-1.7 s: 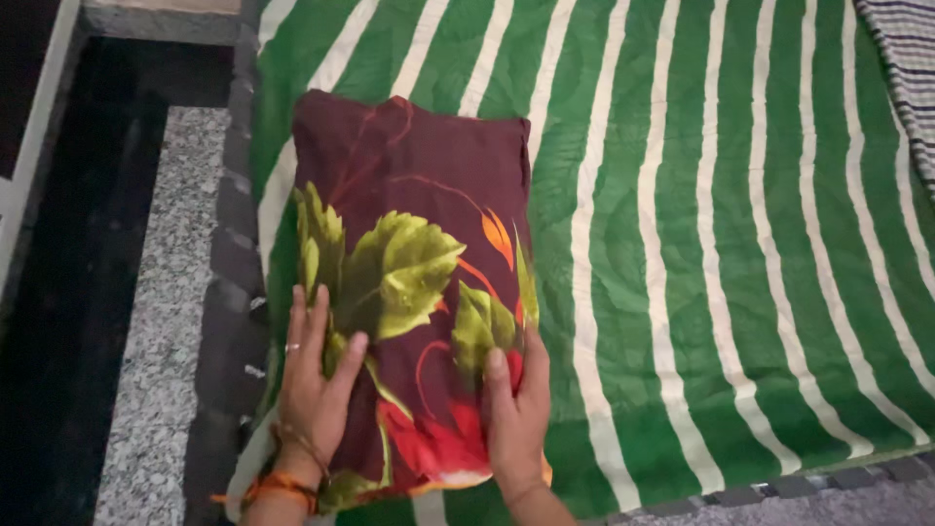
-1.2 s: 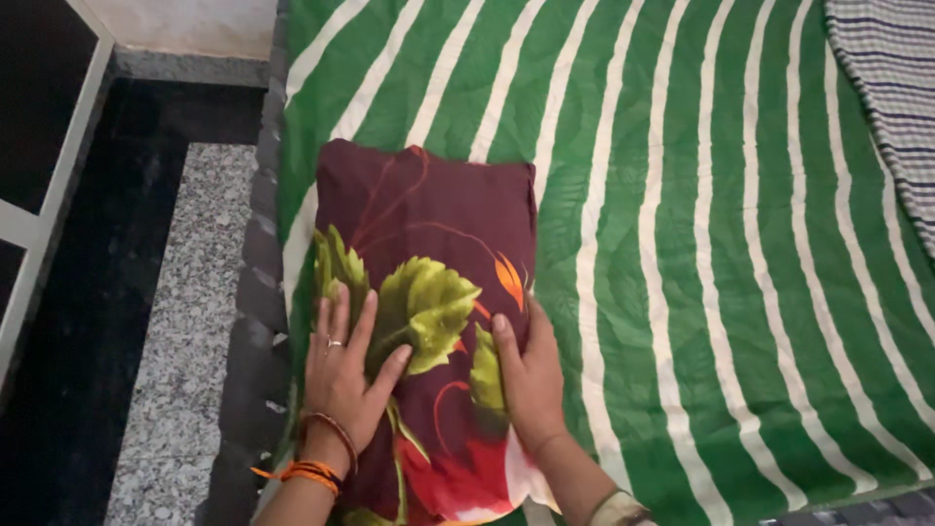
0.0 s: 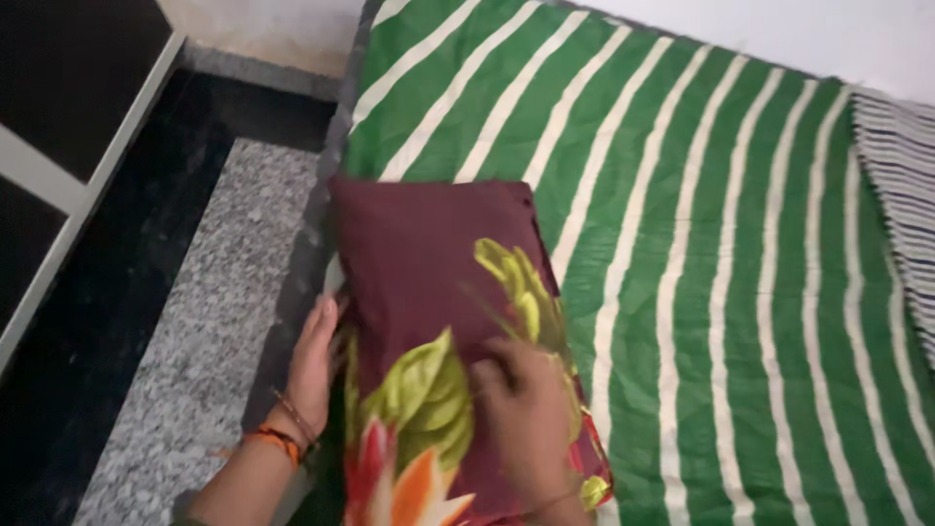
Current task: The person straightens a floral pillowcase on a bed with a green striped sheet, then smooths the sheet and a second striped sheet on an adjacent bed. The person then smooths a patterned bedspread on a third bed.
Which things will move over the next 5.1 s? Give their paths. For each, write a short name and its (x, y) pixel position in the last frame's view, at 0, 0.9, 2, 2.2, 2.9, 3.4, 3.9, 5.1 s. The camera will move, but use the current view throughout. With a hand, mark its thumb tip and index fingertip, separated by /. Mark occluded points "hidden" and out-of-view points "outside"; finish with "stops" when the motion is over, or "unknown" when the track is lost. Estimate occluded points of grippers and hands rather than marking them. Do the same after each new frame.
maroon floral pillow: (453, 358) (438, 348) (445, 344) (446, 337) (446, 316) (442, 309) (445, 315) (436, 313)
left hand: (322, 300)/(343, 286) (389, 224)/(384, 198) (433, 262)/(406, 210) (388, 255)/(375, 218) (397, 275)/(368, 234) (385, 346)/(358, 305) (458, 287)/(405, 225) (448, 307)/(388, 247)
right hand: (486, 374)/(498, 352) (542, 256)/(537, 246) (485, 249)/(513, 223) (520, 267)/(538, 240) (507, 283)/(522, 250) (503, 362)/(523, 324) (503, 273)/(530, 247) (383, 193)/(437, 205)

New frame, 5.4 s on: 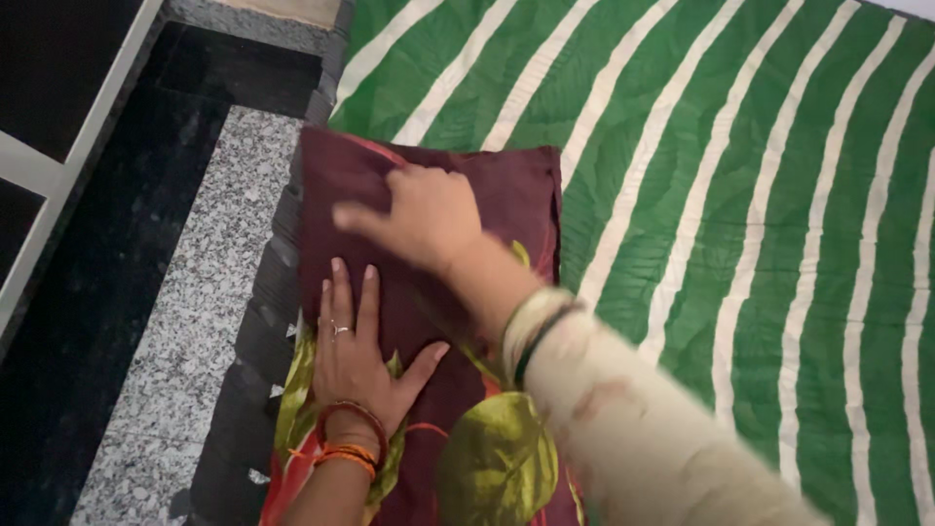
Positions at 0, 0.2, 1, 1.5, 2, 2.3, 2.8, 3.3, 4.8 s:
maroon floral pillow: (427, 355) (433, 358) (424, 356) (425, 363) (423, 361) (422, 364) (422, 359) (421, 361) (363, 412)
left hand: (443, 345)/(365, 266) (443, 349)/(366, 269) (424, 334)/(348, 262) (377, 410)/(318, 318) (441, 350)/(398, 259) (456, 348)/(428, 266) (455, 353)/(426, 271) (457, 344)/(430, 266) (272, 330)/(241, 312)
right hand: (331, 213)/(398, 187) (346, 264)/(406, 231) (559, 323)/(578, 293) (577, 423)/(577, 386) (547, 331)/(587, 296) (478, 300)/(502, 250) (425, 246)/(433, 204) (496, 307)/(529, 266) (464, 371)/(497, 338)

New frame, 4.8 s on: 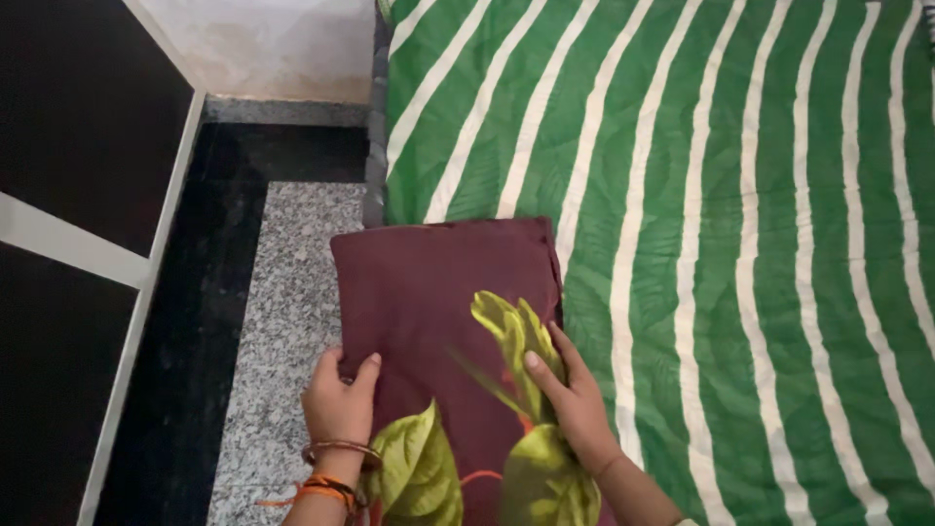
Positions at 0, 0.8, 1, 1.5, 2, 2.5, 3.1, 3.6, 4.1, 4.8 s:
maroon floral pillow: (460, 409) (464, 402) (460, 404) (465, 408) (463, 431) (465, 408) (459, 399) (460, 398) (456, 404) (461, 397)
left hand: (375, 355)/(344, 348) (541, 443)/(527, 363) (541, 440)/(524, 364) (557, 462)/(532, 393) (340, 420)/(334, 394) (367, 342)/(372, 337) (329, 336)/(330, 341) (331, 285)/(328, 289) (370, 418)/(359, 412) (345, 498)/(342, 493)
right hand: (535, 358)/(551, 330) (603, 460)/(601, 472) (609, 479)/(604, 497) outside/(625, 513) (429, 453)/(461, 399) (442, 385)/(473, 360) (444, 366)/(479, 359) (446, 368)/(481, 358) (446, 360)/(477, 355) (611, 511)/(615, 499)

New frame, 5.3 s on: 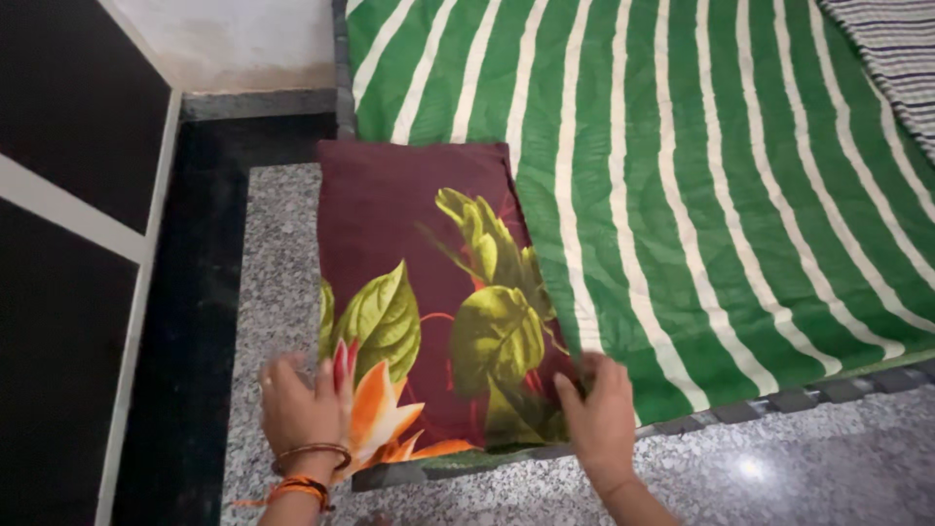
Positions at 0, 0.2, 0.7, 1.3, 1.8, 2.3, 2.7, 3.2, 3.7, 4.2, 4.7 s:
maroon floral pillow: (435, 292) (437, 289) (426, 297) (423, 287) (427, 280) (431, 260) (439, 252) (442, 264) (449, 278) (445, 281) (440, 277)
left hand: (327, 363)/(303, 358) (426, 320)/(410, 275) (461, 333)/(451, 287) (424, 260)/(420, 215) (430, 206)/(385, 173) (436, 205)/(421, 166) (431, 209)/(418, 168) (346, 222)/(318, 215) (332, 207)/(324, 216) (343, 255)/(341, 263) (359, 255)/(339, 242)
right hand: (557, 372)/(582, 356) (474, 354)/(485, 312) (498, 305)/(519, 271) (462, 210)/(481, 185) (500, 188)/(527, 179) (462, 172)/(478, 152) (423, 193)/(418, 168) (425, 186)/(422, 160) (421, 190)/(423, 159) (409, 227)/(416, 181) (410, 383)/(395, 338)

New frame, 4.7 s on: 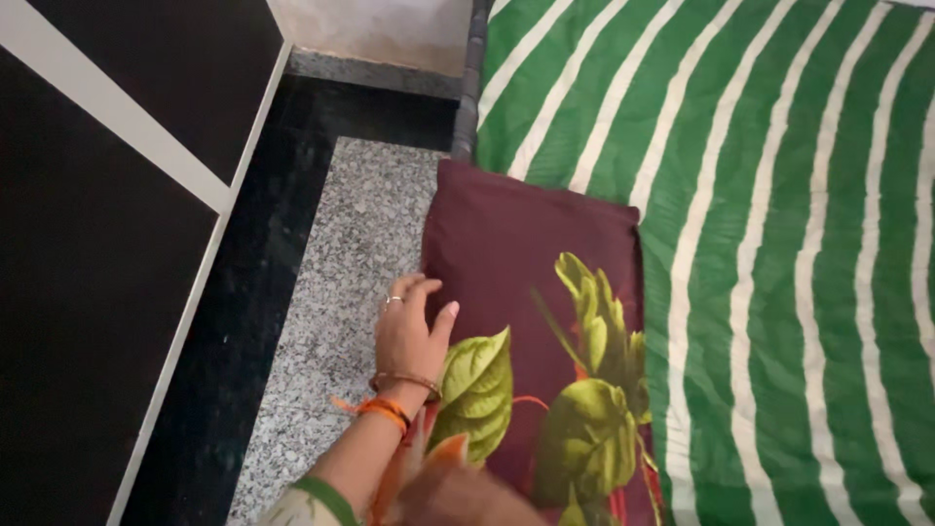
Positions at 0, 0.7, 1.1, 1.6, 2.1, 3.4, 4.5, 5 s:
maroon floral pillow: (533, 354) (533, 364) (551, 385) (525, 356) (527, 356) (553, 383) (530, 336) (521, 352)
left hand: (452, 305)/(434, 284) (398, 424)/(363, 412) (575, 496)/(564, 431) (384, 457)/(366, 460) (382, 466)/(376, 464) (548, 372)/(502, 316) (538, 238)/(517, 190) (420, 276)/(408, 281)
right hand: (475, 462)/(469, 407) (653, 490)/(680, 459) (568, 504)/(594, 447) (623, 510)/(653, 478) outside/(653, 505) (645, 408)/(659, 374) (553, 241)/(566, 209) (629, 314)/(644, 310)

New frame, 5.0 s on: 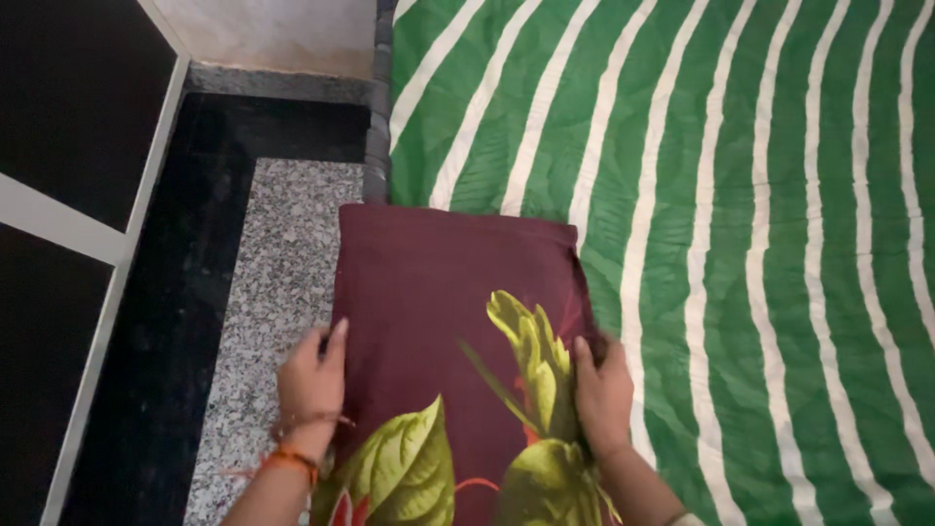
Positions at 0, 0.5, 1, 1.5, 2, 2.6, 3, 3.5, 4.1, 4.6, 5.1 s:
maroon floral pillow: (463, 405) (479, 422) (517, 440) (517, 440) hidden hidden hidden hidden hidden hidden hidden
left hand: (342, 326)/(332, 330) (492, 418)/(458, 357) outside outside unknown
right hand: (580, 339)/(596, 330) (546, 442)/(571, 392) outside outside unknown

